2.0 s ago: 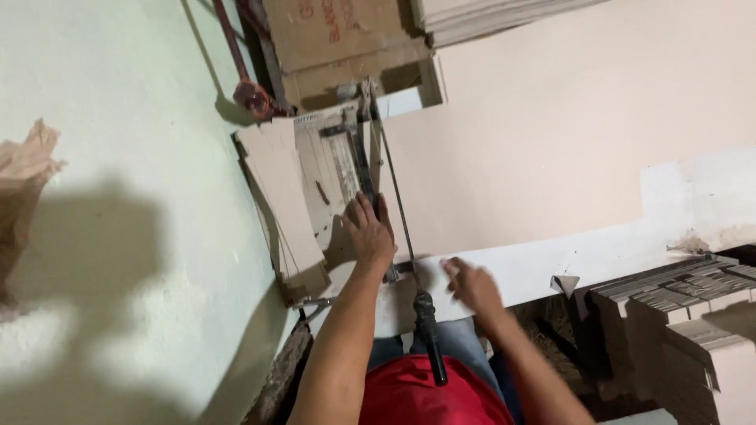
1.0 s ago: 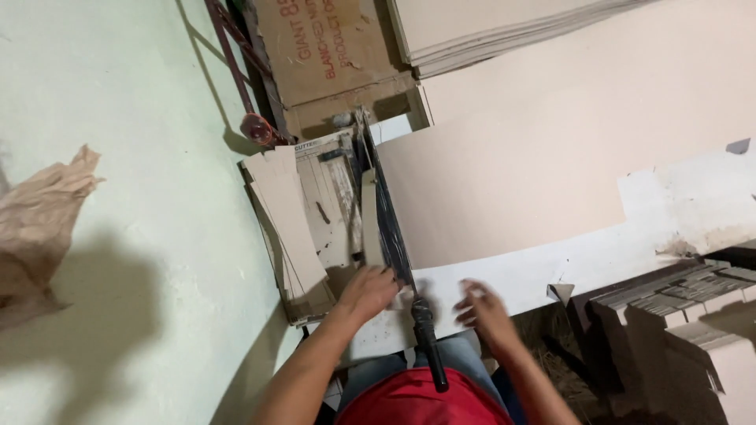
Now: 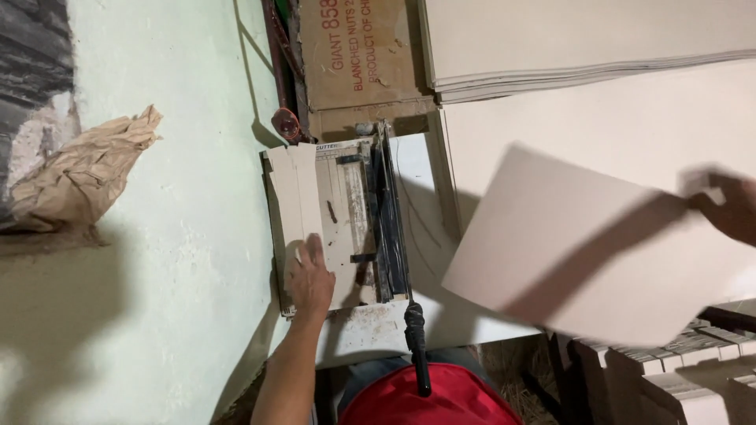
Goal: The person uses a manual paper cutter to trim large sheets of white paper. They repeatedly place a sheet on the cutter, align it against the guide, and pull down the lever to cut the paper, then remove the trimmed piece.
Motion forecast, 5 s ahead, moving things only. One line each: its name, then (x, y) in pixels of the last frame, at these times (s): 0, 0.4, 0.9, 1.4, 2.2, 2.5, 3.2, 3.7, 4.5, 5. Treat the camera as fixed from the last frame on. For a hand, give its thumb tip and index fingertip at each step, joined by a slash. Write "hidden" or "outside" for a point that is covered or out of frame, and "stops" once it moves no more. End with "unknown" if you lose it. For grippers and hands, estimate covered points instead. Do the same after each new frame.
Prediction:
large off-white paper sheet: (591, 248) (558, 234) (552, 233) (499, 221) (490, 198) (490, 198) (490, 198) (501, 202) (482, 201) (486, 198)
narrow off-white paper strip: hidden hidden hidden hidden hidden (387, 207) (387, 210) (296, 205) stops
left hand: (332, 274)/(314, 237) (335, 256)/(292, 234) (315, 242)/(277, 225) (325, 246)/(286, 219) (388, 263)/(382, 214) (384, 263)/(384, 214) (403, 265)/(398, 270) (312, 260)/(312, 265) (389, 263)/(381, 217) (387, 263)/(383, 214)
right hand: (674, 183)/(685, 157) (547, 286)/(574, 292) (525, 294)/(529, 302) (464, 282)/(466, 289) (416, 313)/(434, 286) (407, 339)/(418, 301) (414, 331)/(427, 295) (484, 260)/(487, 269) (440, 281)/(438, 287) (409, 334)/(420, 298)

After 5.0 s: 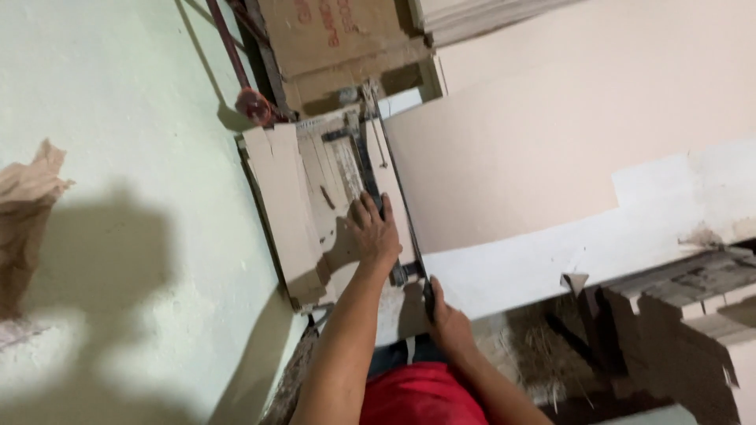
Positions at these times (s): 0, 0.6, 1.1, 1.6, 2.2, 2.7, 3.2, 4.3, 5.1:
paper cutter lever with black handle: (429, 289) (433, 304) (433, 304) (432, 301) (430, 287) (435, 314) (434, 301) (434, 301) (430, 295)
large off-white paper sheet: (501, 161) (507, 165) (488, 177) (494, 169) (494, 169) (494, 169) (494, 169) (477, 172) (488, 177)
narrow off-white paper strip: (391, 189) (319, 221) (299, 232) (299, 232) (299, 232) (299, 232) (301, 238) hidden hidden
narrow off-white paper strip: hidden hidden hidden hidden (396, 193) (386, 231) (286, 215) (282, 203) hidden
left hand: (396, 246)/(385, 193) (350, 276)/(351, 281) (382, 258)/(381, 228) (404, 255)/(387, 199) (403, 256)/(389, 202) (408, 291)/(407, 298) (341, 258)/(301, 220) (400, 244)/(384, 196) (400, 248)/(385, 194)
right hand: (429, 317)/(437, 279) (508, 231)/(518, 242) (482, 246)/(479, 252) (422, 326)/(444, 280) (434, 319)/(437, 282) (447, 349)/(449, 305) (490, 270)/(501, 266) (472, 248)/(472, 258) (432, 318)/(434, 281)

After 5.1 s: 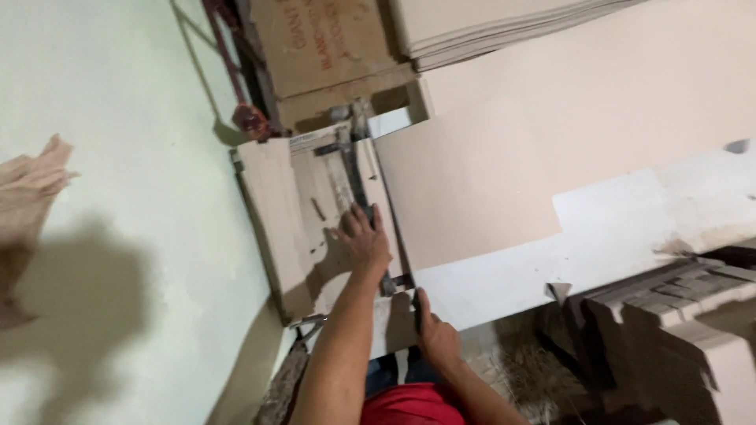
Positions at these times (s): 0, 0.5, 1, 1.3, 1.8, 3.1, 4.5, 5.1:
large off-white paper sheet: (467, 187) (467, 187) (467, 187) (473, 183) (451, 187) (457, 178) (437, 182) (444, 180)
narrow off-white paper strip: (380, 205) (380, 205) (364, 219) (281, 207) (271, 223) hidden hidden hidden
narrow off-white paper strip: hidden hidden hidden hidden hidden (381, 195) (274, 205) hidden
left hand: (387, 253)/(372, 200) (393, 255)/(375, 201) (376, 284)/(378, 285) (304, 278)/(308, 275) (395, 256)/(376, 208) (388, 266)/(395, 254) (391, 246)/(373, 194) (389, 247)/(373, 193)
right hand: (420, 323)/(421, 286) (423, 320)/(422, 285) (456, 283)/(449, 288) (483, 238)/(488, 248) (451, 248)/(444, 262) (431, 323)/(438, 284) (440, 248)/(439, 260) (414, 318)/(423, 280)

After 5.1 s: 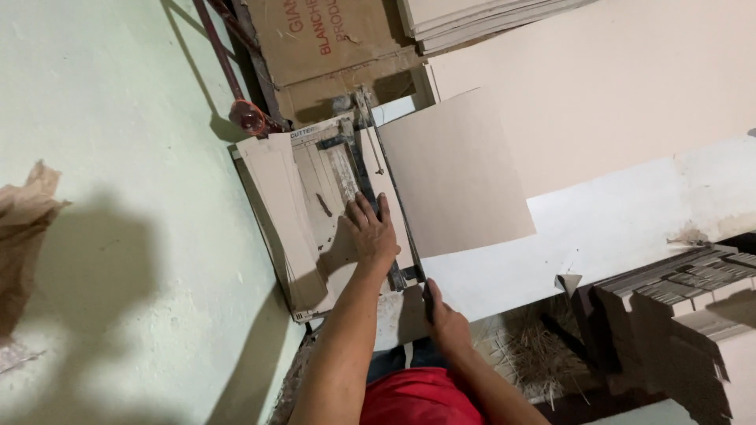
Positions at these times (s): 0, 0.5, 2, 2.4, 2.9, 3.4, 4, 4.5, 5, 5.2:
paper cutter lever with black handle: (428, 290) (432, 308) (433, 303) (437, 309) (437, 309) (437, 309) (429, 300) (437, 309) stops
large off-white paper sheet: (455, 175) (455, 175) (455, 175) (455, 175) (455, 208) (425, 189) (437, 183) (437, 183) (443, 200) (425, 212)
narrow off-white paper strip: (387, 195) (325, 217) (280, 232) (280, 232) hidden hidden hidden hidden hidden hidden
narrow off-white paper strip: hidden hidden (388, 197) (378, 222) (280, 214) (280, 213) hidden hidden hidden hidden
narrow off-white paper strip: hidden hidden hidden hidden hidden hidden hidden (388, 199) (305, 224) (326, 221)
left hand: (398, 250)/(380, 196) (372, 281)/(365, 290) (389, 249)/(386, 199) (390, 275)/(392, 283) (330, 250)/(295, 216) (387, 236)/(363, 191) (399, 251)/(382, 198) (388, 275)/(404, 252) (324, 286)/(330, 286) (338, 274)/(340, 273)
right hand: (424, 321)/(433, 283) (470, 264)/(476, 266) (425, 323)/(438, 290) (466, 282)/(460, 284) (483, 263)/(486, 274) (447, 251)/(441, 262) (425, 324)/(434, 289) (445, 322)/(447, 290) (499, 247)/(502, 229) (477, 257)/(479, 237)

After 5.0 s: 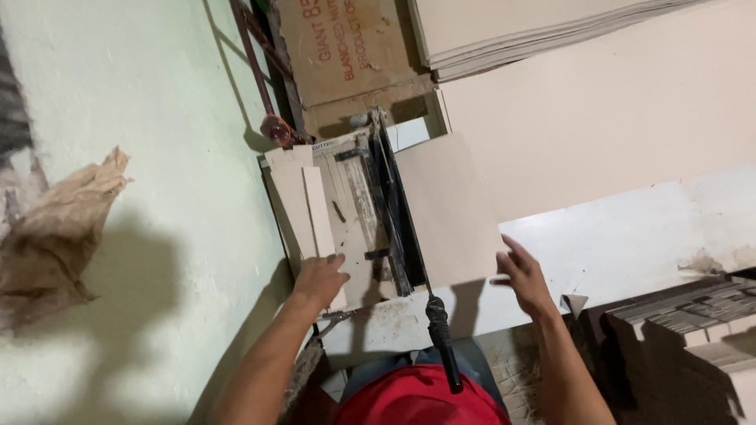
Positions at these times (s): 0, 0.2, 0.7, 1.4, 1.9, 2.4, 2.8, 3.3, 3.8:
large off-white paper sheet: (449, 213) (432, 223) (429, 206) (433, 202) (433, 202) (429, 201) (431, 204) (431, 209) (416, 225)
narrow off-white paper strip: (320, 227) (340, 225) stops
narrow off-white paper strip: hidden hidden hidden hidden (402, 211) (393, 232) (310, 217) (309, 224) (304, 216)
left hand: (334, 285)/(339, 286) (347, 275)/(349, 274) (408, 258)/(390, 215) (405, 260)/(390, 209) (407, 260)/(390, 210) (406, 285)/(399, 296) (333, 287)/(337, 286) (330, 269)/(325, 243) (318, 245)/(286, 227)
right hand: (500, 257)/(504, 241) (478, 266)/(481, 248) (467, 257)/(473, 234) (428, 327)/(439, 294) (433, 324)/(440, 291) (424, 265)/(419, 254) (406, 249)/(403, 233) (450, 246)/(465, 235) (445, 259)/(446, 251)

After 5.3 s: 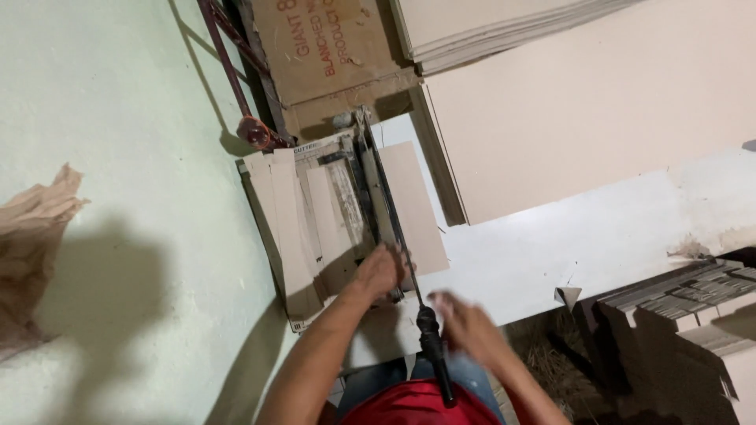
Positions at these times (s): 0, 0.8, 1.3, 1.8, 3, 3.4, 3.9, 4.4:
large off-white paper sheet: (413, 209) (445, 205) (393, 210) (399, 205) (411, 198) (414, 199) (380, 208) (380, 200)
narrow off-white paper strip: (383, 215) (283, 224) (276, 235) (276, 235) hidden hidden hidden hidden
narrow off-white paper strip: hidden hidden hidden hidden (374, 231) (295, 218) (286, 216) (286, 216)
left hand: (378, 242)/(386, 247) (311, 288)/(317, 284) (386, 262)/(379, 226) (396, 263)/(370, 211) (390, 295)/(387, 302) (319, 292)/(321, 295) (331, 291)/(342, 281) (392, 259)/(377, 216)
right hand: (435, 302)/(430, 291) (455, 269)/(454, 258) (428, 250)/(426, 245) (420, 306)/(434, 263) (428, 249)/(438, 245) (424, 237)/(432, 238) (406, 232)/(409, 228) (411, 245)/(402, 229)

